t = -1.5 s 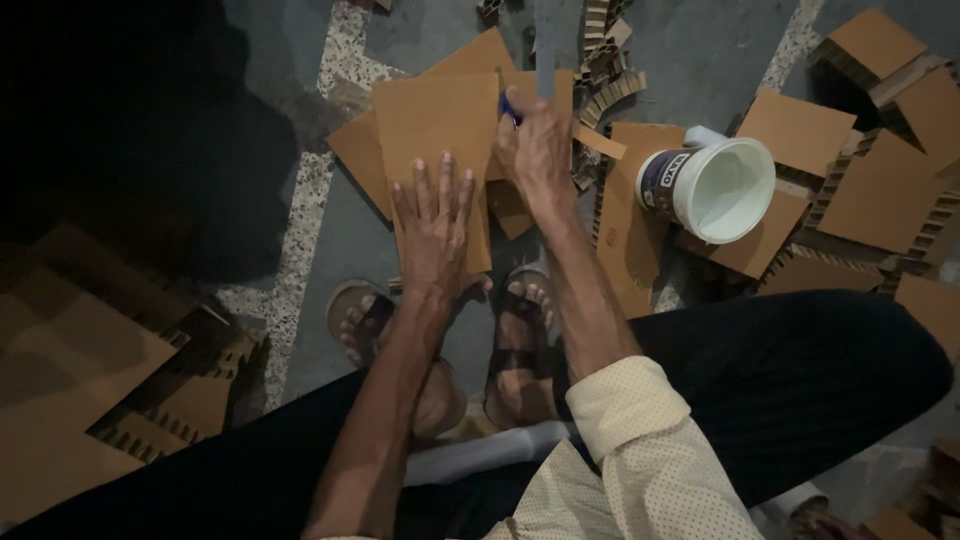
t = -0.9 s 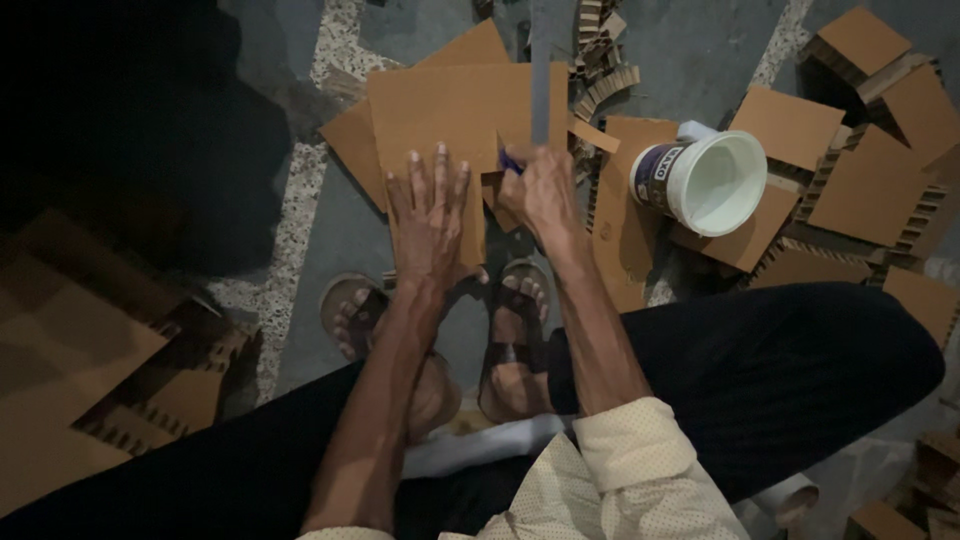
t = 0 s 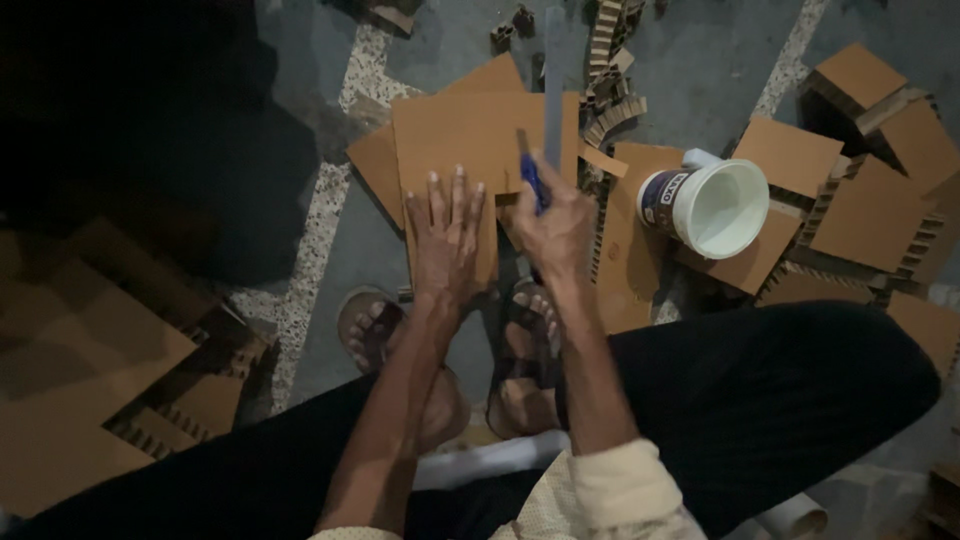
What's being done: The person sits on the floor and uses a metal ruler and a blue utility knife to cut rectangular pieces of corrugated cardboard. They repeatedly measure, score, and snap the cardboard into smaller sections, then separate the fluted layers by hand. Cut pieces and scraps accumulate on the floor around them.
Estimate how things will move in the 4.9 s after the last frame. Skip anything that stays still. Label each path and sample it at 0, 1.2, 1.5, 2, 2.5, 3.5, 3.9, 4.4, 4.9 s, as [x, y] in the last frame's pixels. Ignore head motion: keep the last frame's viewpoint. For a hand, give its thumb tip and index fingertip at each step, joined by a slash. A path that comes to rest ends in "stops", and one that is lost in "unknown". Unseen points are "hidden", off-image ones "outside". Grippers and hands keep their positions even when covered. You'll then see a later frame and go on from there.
blue utility knife: [531, 177] [505, 198] [527, 147] [524, 135] [516, 125] [553, 204] [544, 200] hidden hidden
scored honeycomb cardboard piece: [462, 158] [460, 157] [459, 161] [458, 152] [453, 153] [487, 154] [463, 178] [465, 235] [484, 294]
left hand: [487, 277]/[478, 182] [466, 235]/[480, 179] [479, 270]/[476, 184] [481, 278]/[477, 183] [471, 245]/[477, 175] [504, 183]/[465, 80] [431, 145]/[399, 142] [396, 180]/[371, 178] [425, 274]/[437, 268]
right hand: [531, 183]/[541, 149] [513, 205]/[517, 195] [525, 152]/[535, 120] [521, 139]/[531, 106] [521, 135]/[524, 119] [538, 205]/[562, 193] [534, 204]/[576, 173] [563, 339]/[598, 262] [550, 298]/[572, 250]

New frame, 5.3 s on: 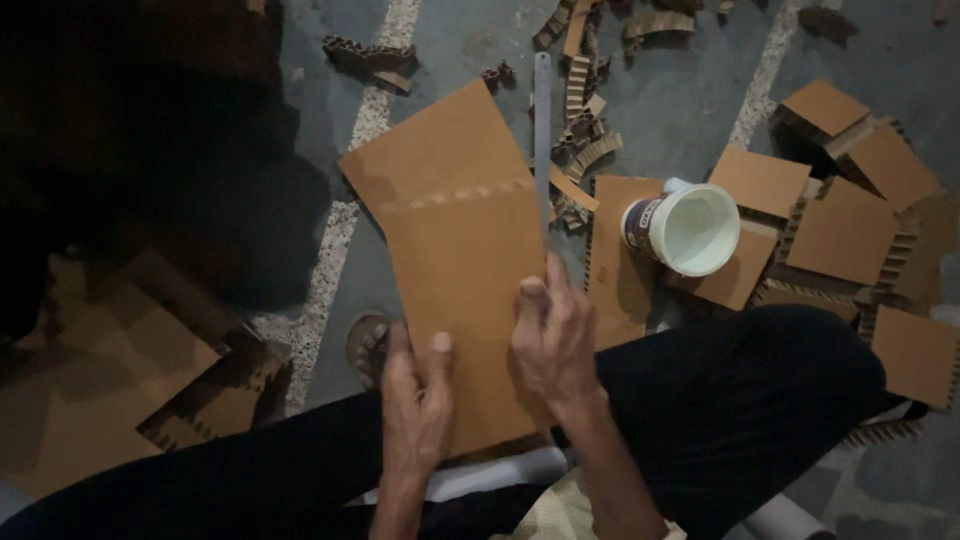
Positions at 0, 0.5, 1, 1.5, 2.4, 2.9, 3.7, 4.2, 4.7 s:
scored honeycomb cardboard piece: [473, 315] [472, 358] [471, 365] [503, 364] [498, 365] [505, 403] [495, 405] [503, 378] [490, 408]
honeycomb cardboard strip: hidden hidden hidden hidden [502, 369] [512, 334] [516, 290] [514, 205] [510, 88]
left hand: [440, 339]/[433, 324] [442, 340]/[435, 339] [431, 344]/[443, 335] [499, 441]/[485, 407] [499, 434]/[492, 404] [513, 457]/[508, 420] [501, 459]/[502, 419] [475, 452]/[471, 406] [482, 460]/[480, 421]
right hand: [528, 276]/[527, 254] [559, 309]/[531, 283] [576, 298]/[531, 291] [527, 408]/[498, 356] [514, 404]/[492, 354] [521, 350]/[532, 324] [536, 347]/[539, 341] [550, 388]/[556, 322] [565, 366]/[552, 343]

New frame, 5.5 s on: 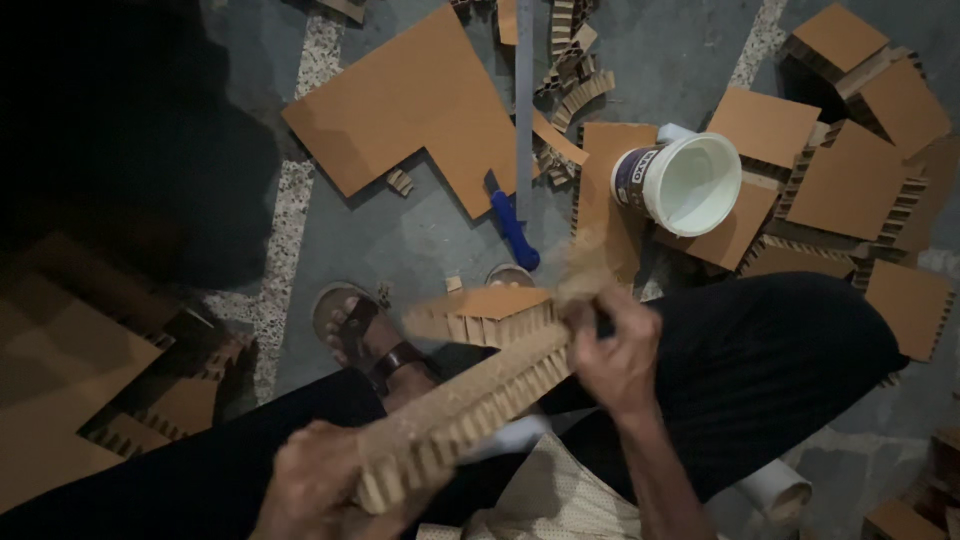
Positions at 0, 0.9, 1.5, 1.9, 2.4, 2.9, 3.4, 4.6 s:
blue utility knife: [510, 225] [510, 225] [510, 225] [510, 225] [510, 225] [510, 225] [510, 225] [518, 207]
scored honeycomb cardboard piece: [477, 375] [462, 349] [479, 330] [477, 353] [461, 309] [461, 285] [442, 250] hidden
L-shaped cardboard sheet: [417, 105] [417, 105] [417, 105] [417, 105] [417, 105] [417, 105] [417, 105] [438, 93]
honeycomb cardboard strip: hidden hidden hidden hidden [489, 343] [598, 266] outside hidden
left hand: [432, 460]/[426, 419] [449, 400]/[390, 333] [460, 416]/[449, 383] [492, 447]/[476, 397] [493, 380]/[477, 351] [500, 372]/[496, 334] [431, 362]/[427, 289] [410, 162]/[375, 68]
right hand: [581, 302]/[574, 293] [478, 400]/[486, 338] [526, 348]/[521, 294] [535, 332]/[514, 301] [502, 363]/[494, 307] [658, 206]/[625, 214] [623, 226]/[668, 147] [511, 229]/[538, 201]

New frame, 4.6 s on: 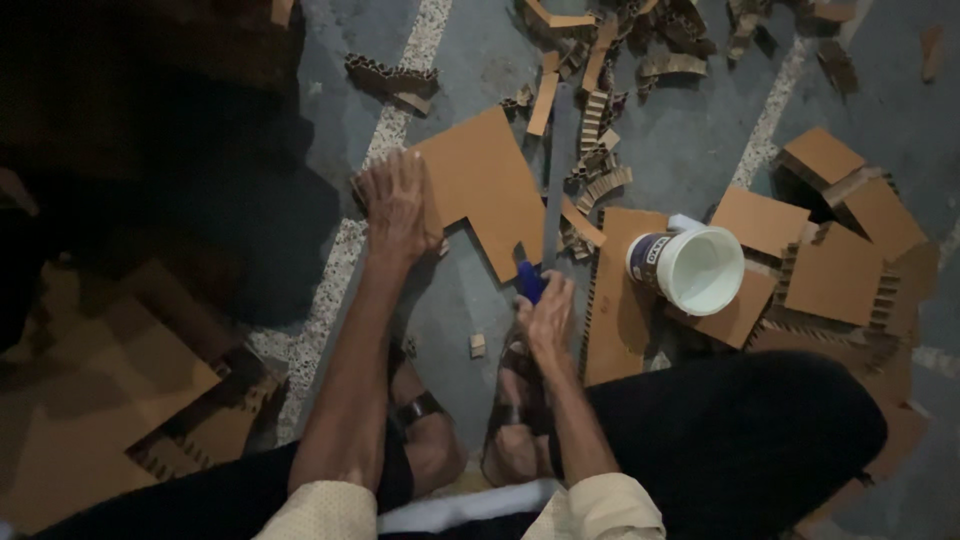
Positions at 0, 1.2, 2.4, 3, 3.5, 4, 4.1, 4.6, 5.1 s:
blue utility knife: [530, 279] [444, 160] [543, 293] [490, 291] [494, 291] stops
metal ruler: [557, 177] [557, 177] [557, 197] [463, 212] stops
left hand: [435, 232]/[416, 152] [437, 227]/[423, 149] [454, 231]/[433, 147] [462, 243]/[443, 151] stops
right hand: [520, 298]/[547, 275] [456, 173]/[449, 145] [529, 291]/[550, 287] [487, 292]/[490, 286] [487, 291]/[491, 288] [484, 297]/[489, 280] stops

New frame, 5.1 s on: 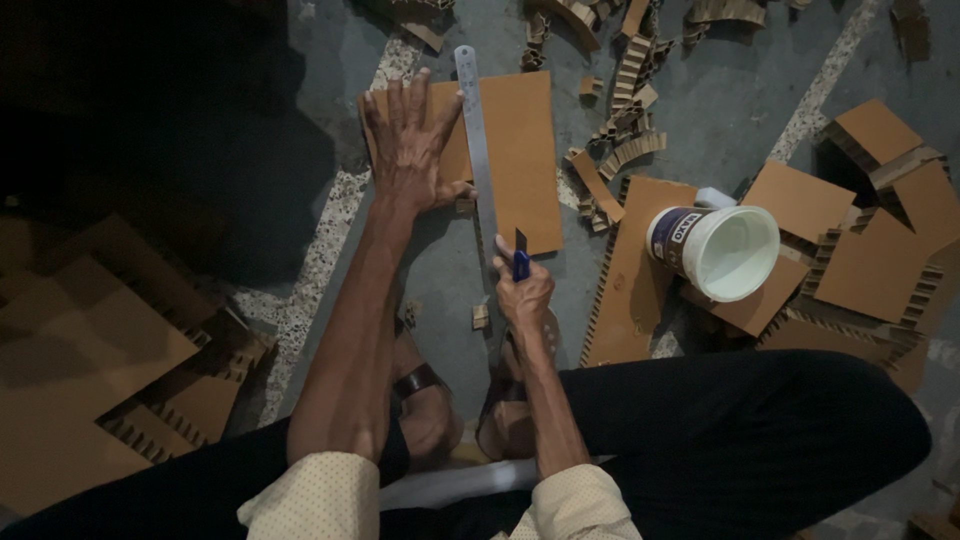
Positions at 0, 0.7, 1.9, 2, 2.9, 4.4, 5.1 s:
blue utility knife: [521, 261] [520, 260] [496, 259] [505, 258] hidden [502, 116] [526, 273]
metal ruler: [482, 170] [479, 169] [455, 159] [449, 159] [433, 179] [481, 162] [483, 169]
L-shaped cardboard sheet: [490, 143] [490, 141] [462, 130] [454, 129] [462, 155] [507, 112] [495, 138]
left hand: [473, 202]/[459, 92] [469, 202]/[457, 93] [417, 175]/[411, 107] [407, 172]/[402, 104] [493, 201]/[487, 132] [468, 177]/[470, 90] [480, 191]/[466, 92]
right hand: [498, 259]/[502, 240] [498, 259]/[502, 241] [496, 274]/[496, 242] [501, 266]/[509, 242] [491, 235]/[505, 205] [503, 123]/[500, 85] [530, 280]/[523, 248]

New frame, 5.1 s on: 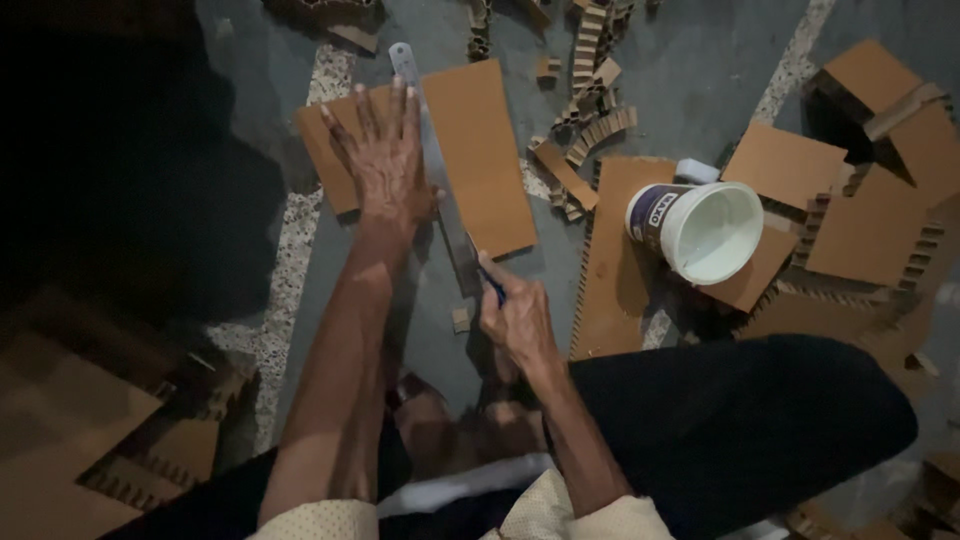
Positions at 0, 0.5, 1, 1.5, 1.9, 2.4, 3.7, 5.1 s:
blue utility knife: [492, 280] [490, 272] [549, 248] [470, 144] [453, 125] [460, 116] [494, 286] [495, 319]
metal ruler: [438, 172] [439, 188] [489, 164] [458, 216] stops
left hand: [439, 196]/[409, 92] [440, 193]/[415, 84] [427, 203]/[399, 93] [426, 205]/[403, 98] [430, 206]/[402, 97] [423, 196]/[404, 100] [417, 189]/[397, 100] [416, 184]/[398, 99]
right hand: [496, 288]/[486, 254] [474, 288]/[491, 276] [521, 252]/[540, 255] [469, 156]/[475, 116] [457, 143]/[458, 104] [467, 124]/[472, 102] [494, 296]/[490, 262] [495, 322]/[491, 292]

